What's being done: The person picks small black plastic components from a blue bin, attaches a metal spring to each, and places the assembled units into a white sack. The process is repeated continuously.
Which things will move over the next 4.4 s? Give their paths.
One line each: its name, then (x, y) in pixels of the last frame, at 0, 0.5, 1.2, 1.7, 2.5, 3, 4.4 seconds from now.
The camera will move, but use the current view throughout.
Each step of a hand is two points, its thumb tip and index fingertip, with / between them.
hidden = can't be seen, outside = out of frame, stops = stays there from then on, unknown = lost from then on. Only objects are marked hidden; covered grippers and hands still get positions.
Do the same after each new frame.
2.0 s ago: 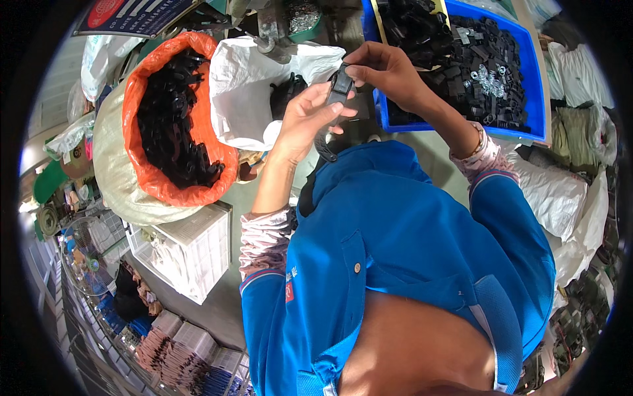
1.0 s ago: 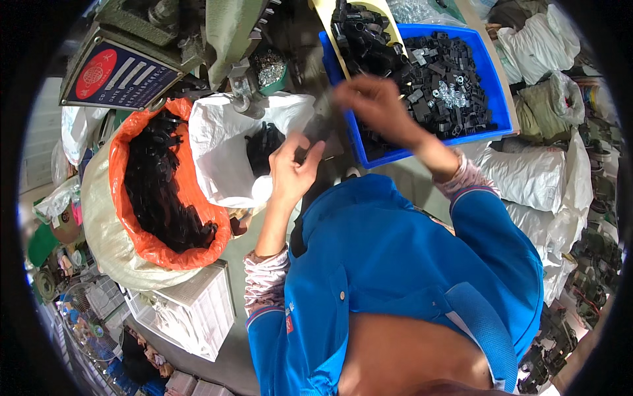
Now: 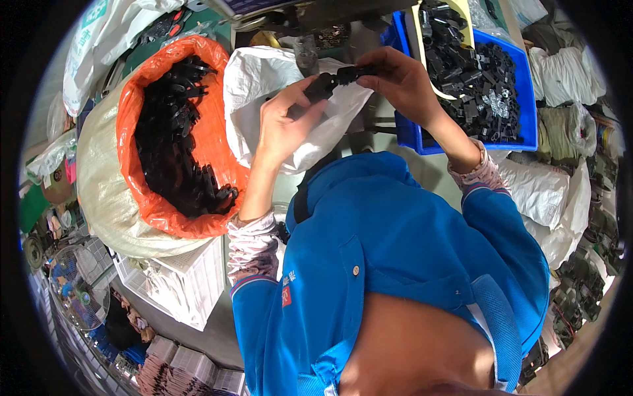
black forked plastic handle: (313, 93) (308, 84) (297, 57) (292, 60) (277, 94) hidden hidden
black plastic sleeve piece: (354, 73) (336, 72) (331, 48) (321, 50) (306, 97) hidden hidden
left hand: (322, 105)/(305, 108) (303, 100)/(284, 101) (296, 67)/(289, 54) (287, 73)/(279, 65) (253, 94)/(244, 77) (161, 123)/(159, 123) (332, 125)/(319, 125)
right hand: (364, 81)/(358, 62) (333, 79)/(327, 64) (324, 55)/(323, 43) (332, 47)/(324, 41) (341, 40)/(339, 32) (344, 44)/(339, 33) (365, 97)/(366, 91)

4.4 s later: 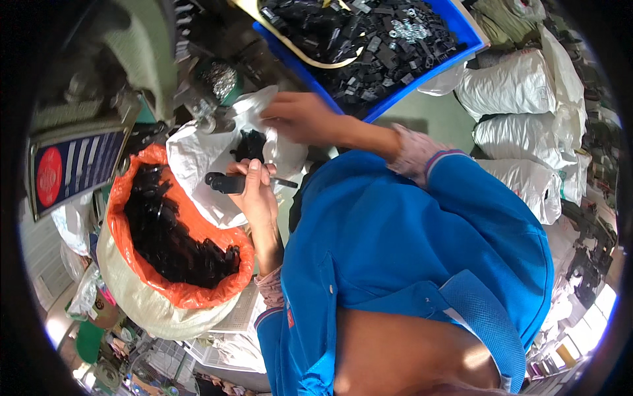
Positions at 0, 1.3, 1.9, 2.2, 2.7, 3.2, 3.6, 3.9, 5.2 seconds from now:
black forked plastic handle: (233, 183) (374, 90) (320, 97) (291, 120) (262, 150) (254, 154) (246, 148) (246, 149) (320, 143)
small black plastic latch: hidden hidden (351, 77) (311, 98) (289, 126) (277, 120) (277, 113) (281, 111) (334, 96)
small metal spring: hidden hidden (355, 69) (314, 89) (266, 129) (268, 129) (270, 121) (275, 121) hidden
left hand: (257, 163)/(247, 170) (397, 93)/(392, 81) (348, 94)/(335, 80) (320, 109)/(302, 101) (282, 127)/(260, 125) (264, 137)/(258, 134) (267, 129)/(267, 129) (268, 134)/(261, 132) (314, 141)/(325, 130)
right hand: (271, 120)/(268, 114) (442, 57)/(445, 50) (362, 69)/(360, 68) (320, 85)/(315, 81) (274, 118)/(260, 114) (288, 114)/(276, 113) (288, 109)/(277, 106) (290, 100)/(278, 101) (315, 88)/(309, 103)

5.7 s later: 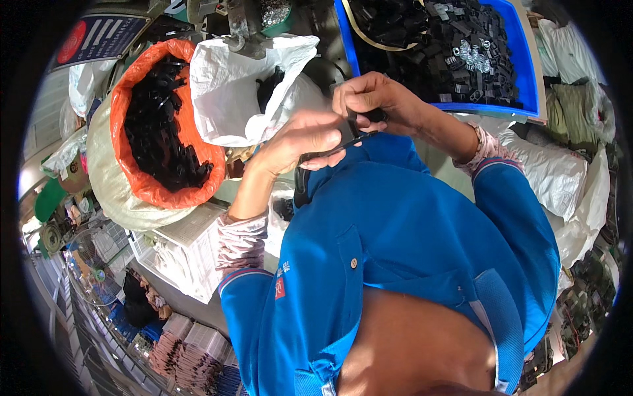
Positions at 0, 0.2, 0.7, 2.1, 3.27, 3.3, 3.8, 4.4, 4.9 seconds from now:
black forked plastic handle: (339, 142) (312, 117) (292, 88) (329, 84) (299, 73) (301, 73) (287, 60) (264, 69) (246, 54)
small black plastic latch: (371, 116) (351, 81) (322, 76) (335, 69) hidden hidden hidden hidden hidden
black plastic sleeve piece: hidden hidden hidden hidden outside outside (316, 44) (292, 49) (275, 38)
left hand: (337, 127)/(356, 139) (315, 94)/(330, 99) (315, 88)/(307, 83) (329, 96)/(324, 74) (300, 81)/(289, 87) (298, 79)/(287, 85) (276, 73)/(267, 78) (251, 87)/(239, 88) (224, 70)/(221, 59)
right hand: (344, 97)/(345, 113) (346, 56)/(328, 74) (335, 71)/(322, 67) (342, 62)/(343, 63) outside (380, 4)/outside (308, 39)/(302, 32) (270, 54)/(263, 46) (249, 47)/(239, 37)

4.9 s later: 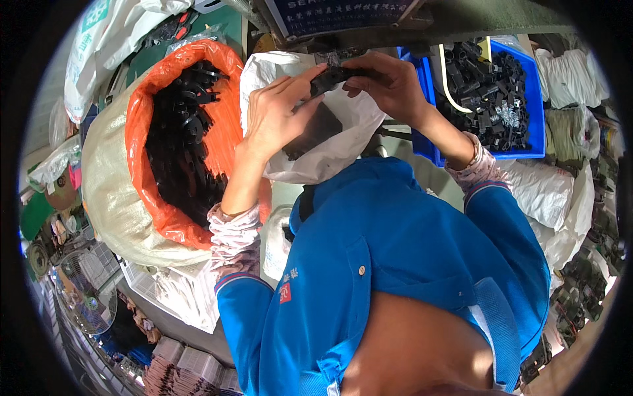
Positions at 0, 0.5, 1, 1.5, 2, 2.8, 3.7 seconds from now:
black forked plastic handle: (323, 82) (319, 68) (313, 71) (313, 71) (298, 119) hidden hidden
black plastic sleeve piece: (356, 72) (352, 60) (340, 58) (344, 58) (317, 111) hidden hidden
left hand: (314, 99)/(314, 85) (315, 81)/(318, 56) (310, 85)/(301, 78) (310, 87)/(303, 79) (223, 105)/(208, 90) (236, 176)/(241, 162) (242, 161)/(222, 156)
right hand: (353, 82)/(343, 67) (347, 65)/(344, 58) (352, 57)/(344, 50) (345, 41)/(340, 29) (357, 37)/(356, 24) (345, 56)/(338, 52) (342, 92)/(338, 79)

